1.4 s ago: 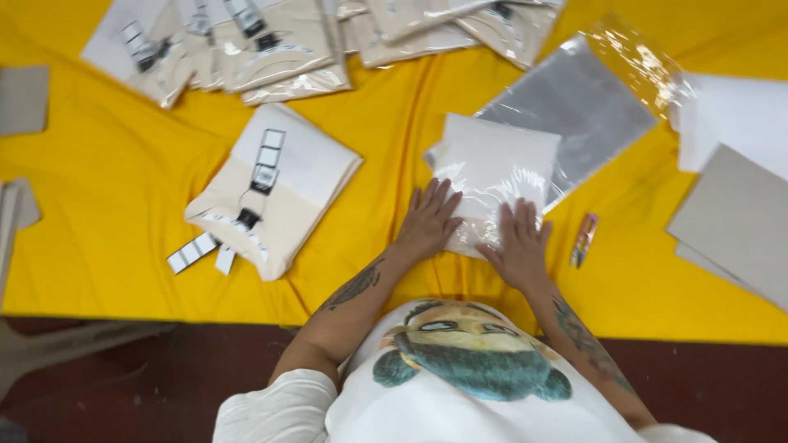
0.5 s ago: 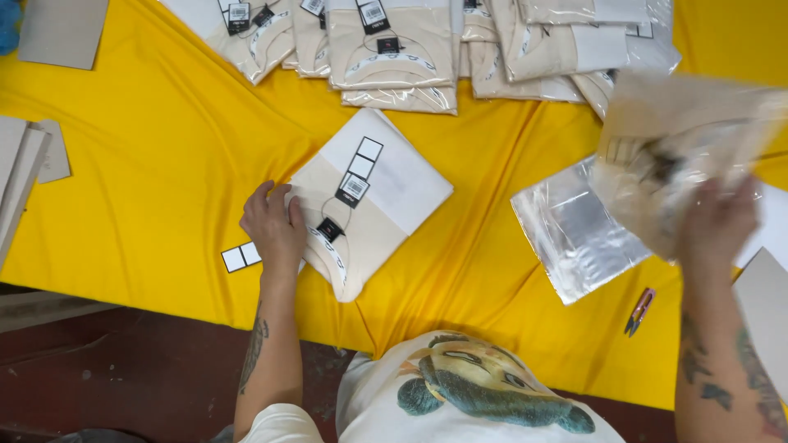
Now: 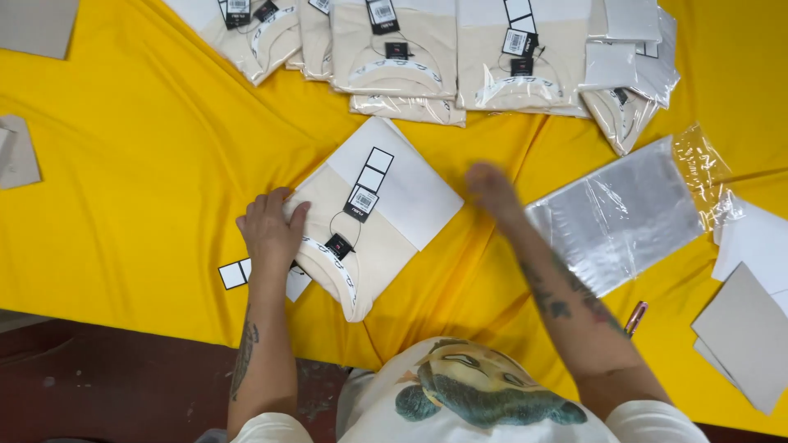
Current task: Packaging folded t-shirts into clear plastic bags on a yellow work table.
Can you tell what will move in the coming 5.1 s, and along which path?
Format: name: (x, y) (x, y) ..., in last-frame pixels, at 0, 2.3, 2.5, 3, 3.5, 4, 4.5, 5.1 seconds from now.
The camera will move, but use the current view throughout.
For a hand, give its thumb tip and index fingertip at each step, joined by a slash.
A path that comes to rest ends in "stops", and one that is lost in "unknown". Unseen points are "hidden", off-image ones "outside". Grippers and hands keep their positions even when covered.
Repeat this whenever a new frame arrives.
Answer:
folded cream t-shirt with tags: (372, 214) (449, 262) (441, 274) (534, 298) (566, 336) (573, 326) stops
clear plastic bag: (622, 215) (641, 233) (657, 235) (688, 242) (709, 247) (727, 249) (722, 251) (709, 242)
left hand: (306, 206)/(287, 192) (440, 236)/(418, 217) (436, 231)/(415, 221) (531, 248)/(522, 228) (578, 284)/(575, 253) (646, 246)/(624, 234) (654, 240)/(634, 233) (607, 226)/(592, 212)
right hand: (491, 166)/(488, 163) (574, 257)/(571, 256) (629, 260)/(622, 256) (653, 245)/(648, 244) (638, 252)/(637, 247) (699, 258)/(658, 238) (692, 253)/(665, 231) (659, 260)/(644, 239)

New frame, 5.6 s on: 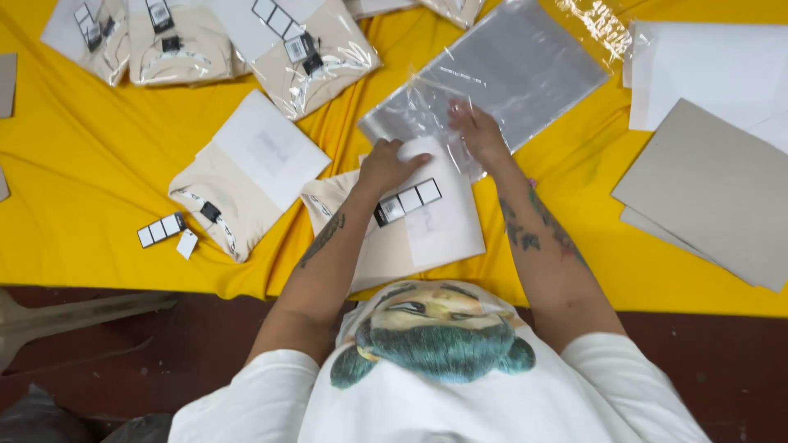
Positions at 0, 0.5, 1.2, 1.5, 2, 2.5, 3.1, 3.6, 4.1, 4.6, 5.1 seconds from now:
folded cream t-shirt with tags: (396, 215) (405, 205) (407, 213) (404, 217) (403, 221) (402, 225) (382, 214) (401, 181) (387, 202) (385, 221) (364, 206)
clear plastic bag: (499, 84) (502, 76) (507, 74) (507, 77) (504, 78) (502, 75) (498, 66) (512, 75) (510, 70) (502, 72) (474, 81)
left hand: (428, 152)/(401, 145) (425, 101)/(401, 81) (407, 176)/(399, 160) (385, 188)/(384, 171) (391, 170)/(388, 163) (398, 173)/(399, 156) (382, 167)/(392, 149) (385, 137)/(386, 118) (371, 163)/(368, 144) (399, 137)/(406, 130) (388, 122)/(399, 115)
right hand: (460, 111)/(451, 101) (436, 142)/(446, 109) (482, 136)/(475, 129) (474, 133)/(466, 130) (472, 135)/(466, 128) (445, 125)/(451, 120) (435, 127)/(420, 117) (442, 170)/(429, 157) (479, 112)/(473, 94) (433, 153)/(422, 138) (411, 240)/(434, 244)

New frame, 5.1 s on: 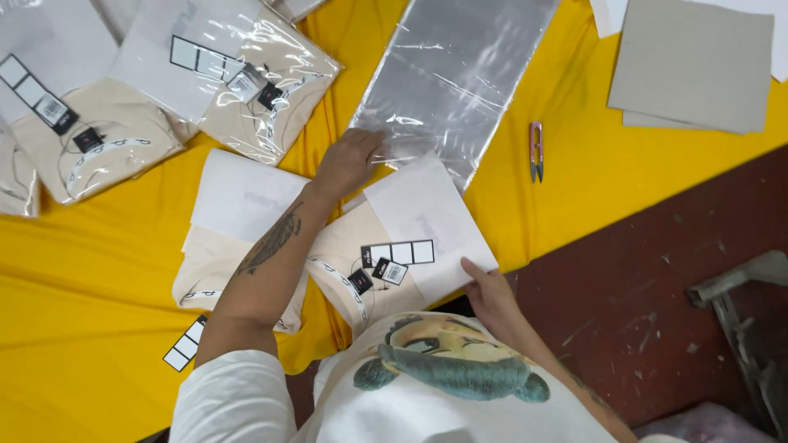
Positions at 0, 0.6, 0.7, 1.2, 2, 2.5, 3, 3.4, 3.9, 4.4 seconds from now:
folded cream t-shirt with tags: (396, 244) (350, 228) (352, 224) stops
clear plastic bag: (453, 76) (446, 92) (446, 87) (450, 78) (448, 75) (449, 76) (449, 79) (448, 79) (450, 79) (446, 85)
left hand: (381, 150)/(386, 138) (382, 172)/(400, 155) (379, 174)/(399, 159) (365, 157)/(382, 147) (367, 97)/(368, 100) (381, 104)/(385, 86) (394, 128)/(402, 126) (399, 162)/(423, 156) (394, 146)/(416, 133) (364, 153)/(391, 144)
right hand: (461, 255)/(473, 245) (391, 167)/(403, 150) (408, 166)/(431, 155) (412, 132)/(432, 126) (390, 110)/(396, 104) (396, 114)/(396, 111) (414, 158)/(421, 157) (429, 144)/(445, 127) (421, 140)/(427, 142) (440, 175)/(436, 172)

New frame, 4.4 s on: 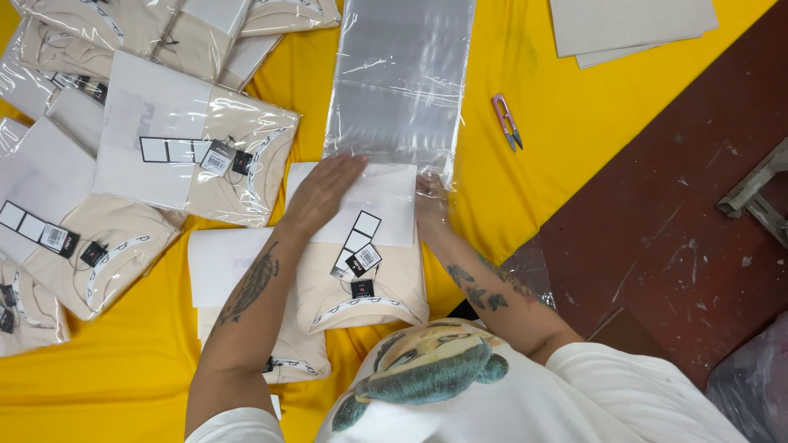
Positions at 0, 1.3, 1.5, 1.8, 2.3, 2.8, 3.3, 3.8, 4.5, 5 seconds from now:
folded cream t-shirt with tags: (358, 245) (374, 238) (372, 235) (373, 235) (369, 238) (365, 240) (365, 240) (367, 244) (362, 241) (365, 248)
clear plastic bag: (400, 89) (391, 110) (388, 106) (389, 108) (389, 112) (389, 109) (390, 110) (388, 110) (413, 30) (396, 90)
left hand: (345, 178)/(367, 161) (294, 192)/(302, 186) (293, 180)/(297, 174) (287, 166)/(291, 162) (285, 199)/(290, 192) (390, 204)/(396, 175) (383, 224)/(390, 210) (298, 185)/(294, 185) (320, 211)/(305, 192) (331, 175)/(316, 163)
right hand: (426, 174)/(421, 172) (421, 183)/(427, 179) (420, 182)/(426, 178) (430, 184)/(436, 182) (409, 181)/(415, 166) (408, 183)/(417, 175) (424, 170)/(414, 161) (379, 203)/(395, 170) outside (398, 122)/(400, 124)

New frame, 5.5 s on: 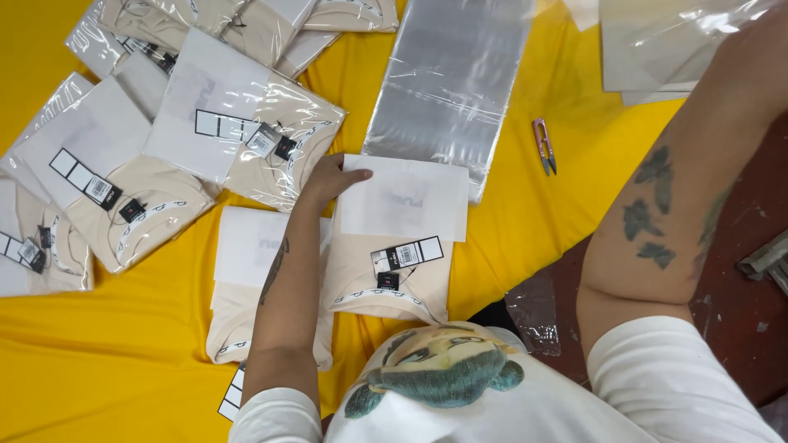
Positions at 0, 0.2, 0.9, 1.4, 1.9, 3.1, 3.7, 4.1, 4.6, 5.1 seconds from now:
folded cream t-shirt with tags: (396, 236) (397, 235) (416, 237) (429, 237) (430, 240) (429, 237) (427, 236) (428, 237) (432, 231) (417, 232)
clear plastic bag: (504, 67) (542, 48) (453, 82) (456, 94) (460, 92) (456, 88) (452, 100) (452, 104) (465, 105) (451, 101)
left hand: (370, 176)/(359, 164) (359, 178)/(354, 164) (401, 183)/(393, 160) (410, 175)/(384, 128) (415, 163)/(393, 131) (397, 144)/(393, 146) (397, 148)/(391, 141) (397, 158)/(395, 155) (477, 210)/(488, 192) (464, 187)/(476, 168)

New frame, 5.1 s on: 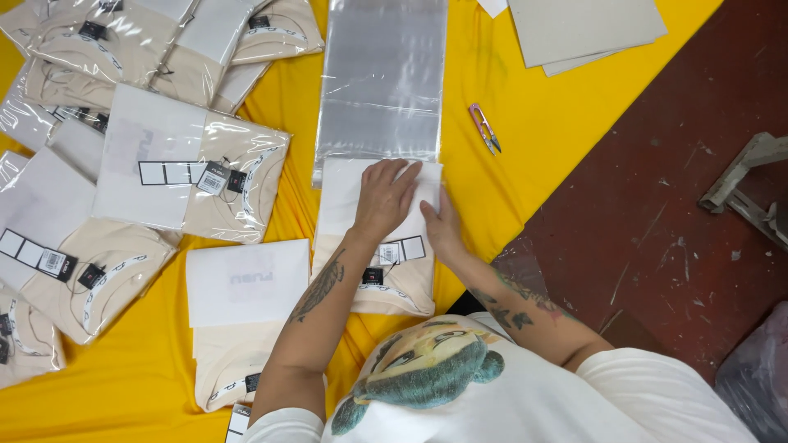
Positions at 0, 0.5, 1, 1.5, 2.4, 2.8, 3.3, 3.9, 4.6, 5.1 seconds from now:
folded cream t-shirt with tags: (376, 236) (365, 238) (366, 239) (370, 236) (367, 235) (376, 206) (383, 140) (381, 138) (358, 152) (365, 153)
clear plastic bag: (382, 105) (366, 113) (367, 120) (367, 137) (371, 152) (381, 167) (383, 151) (377, 163) (366, 167) (371, 171)
left hand: (415, 184)/(421, 163) (404, 214)/(416, 195) (330, 217)/(338, 209) (365, 259)/(347, 246) (368, 309)/(347, 323) (391, 268)/(369, 265) (371, 225)/(362, 212) (320, 166)/(332, 152) (412, 212)/(423, 188) (376, 244)/(378, 217)
right hand: (423, 197)/(440, 177) (412, 194)/(416, 176) (404, 209)/(405, 210) (404, 225)/(403, 223) (395, 237)/(389, 232) (397, 266)/(405, 259) (383, 280)/(392, 273) (370, 317)/(383, 305) (447, 214)/(453, 201) (408, 212)/(400, 189)

